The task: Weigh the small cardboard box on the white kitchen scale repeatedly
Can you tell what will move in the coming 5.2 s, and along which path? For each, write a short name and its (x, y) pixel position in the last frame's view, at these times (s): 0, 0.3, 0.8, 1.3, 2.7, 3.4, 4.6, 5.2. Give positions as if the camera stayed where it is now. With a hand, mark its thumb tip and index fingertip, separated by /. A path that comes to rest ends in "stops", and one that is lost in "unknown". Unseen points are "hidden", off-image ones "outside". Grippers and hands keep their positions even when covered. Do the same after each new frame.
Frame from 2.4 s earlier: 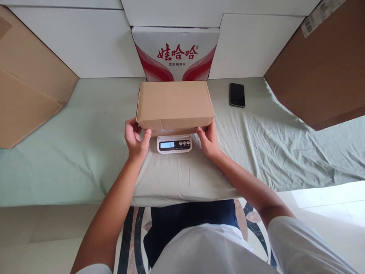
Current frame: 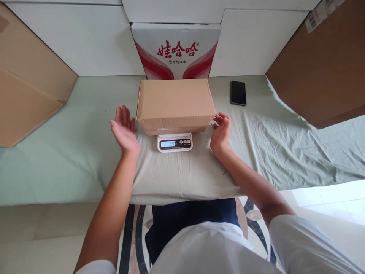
small brown cardboard box: (176, 105) (176, 105) (176, 105) (176, 105) (176, 105) (176, 105) (173, 72) (173, 84)
left hand: (109, 123)/(126, 110) (111, 123)/(125, 109) (111, 121)/(123, 106) (113, 120)/(125, 109) (125, 119)/(131, 116) (128, 119)/(131, 116) (151, 106)/(137, 91) (156, 98)/(153, 94)
right hand: (225, 117)/(218, 116) (224, 117)/(218, 116) (224, 117)/(218, 116) (222, 117)/(217, 116) (220, 117)/(215, 118) (218, 118)/(213, 118) (201, 101)/(204, 85) (190, 93)/(196, 81)

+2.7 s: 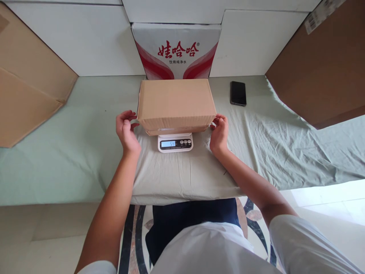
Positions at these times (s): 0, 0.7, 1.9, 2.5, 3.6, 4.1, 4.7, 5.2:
small brown cardboard box: (176, 106) (176, 106) (174, 73) (173, 84) (171, 85) (173, 73) (179, 99) (176, 105)
left hand: (125, 119)/(131, 116) (129, 119)/(132, 116) (152, 107)/(138, 91) (157, 98)/(153, 94) unknown
right hand: (220, 117)/(215, 118) (218, 118)/(214, 119) (202, 101)/(204, 85) (190, 93)/(196, 81) (187, 96)/(192, 88) (191, 91)/(198, 74) (197, 130)/(213, 104) (194, 129)/(206, 105)

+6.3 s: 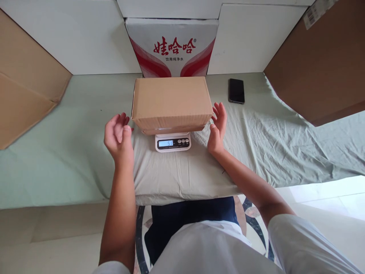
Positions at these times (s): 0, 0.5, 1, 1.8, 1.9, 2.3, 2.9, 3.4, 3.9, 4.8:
left hand: (129, 127)/(118, 116) (115, 124)/(116, 117) (113, 123)/(118, 118) (111, 122)/(119, 121) (111, 122)/(119, 121) (112, 123)/(120, 123) stops
right hand: (211, 125)/(218, 103) (217, 117)/(215, 111) (218, 115)/(214, 115) (217, 115)/(213, 116) stops

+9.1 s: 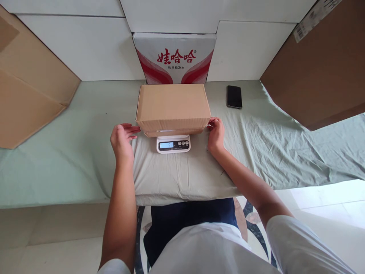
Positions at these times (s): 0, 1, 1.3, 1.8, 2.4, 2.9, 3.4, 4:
small brown cardboard box: (173, 109) (173, 93) (172, 78) (170, 89) (170, 89) (170, 90) (167, 80) (168, 105)
left hand: (119, 123)/(129, 127) (151, 117)/(146, 115) (153, 95)/(149, 92) (142, 92)/(150, 94) (139, 90)/(150, 91) (141, 90)/(151, 92) (136, 87)/(145, 89) (136, 124)/(143, 116)
right hand: (214, 120)/(209, 122) (205, 110)/(202, 94) (192, 89)/(195, 79) (186, 96)/(191, 88) (189, 101)/(193, 90) (186, 104)/(190, 92) (187, 96)/(195, 81) (193, 125)/(200, 106)

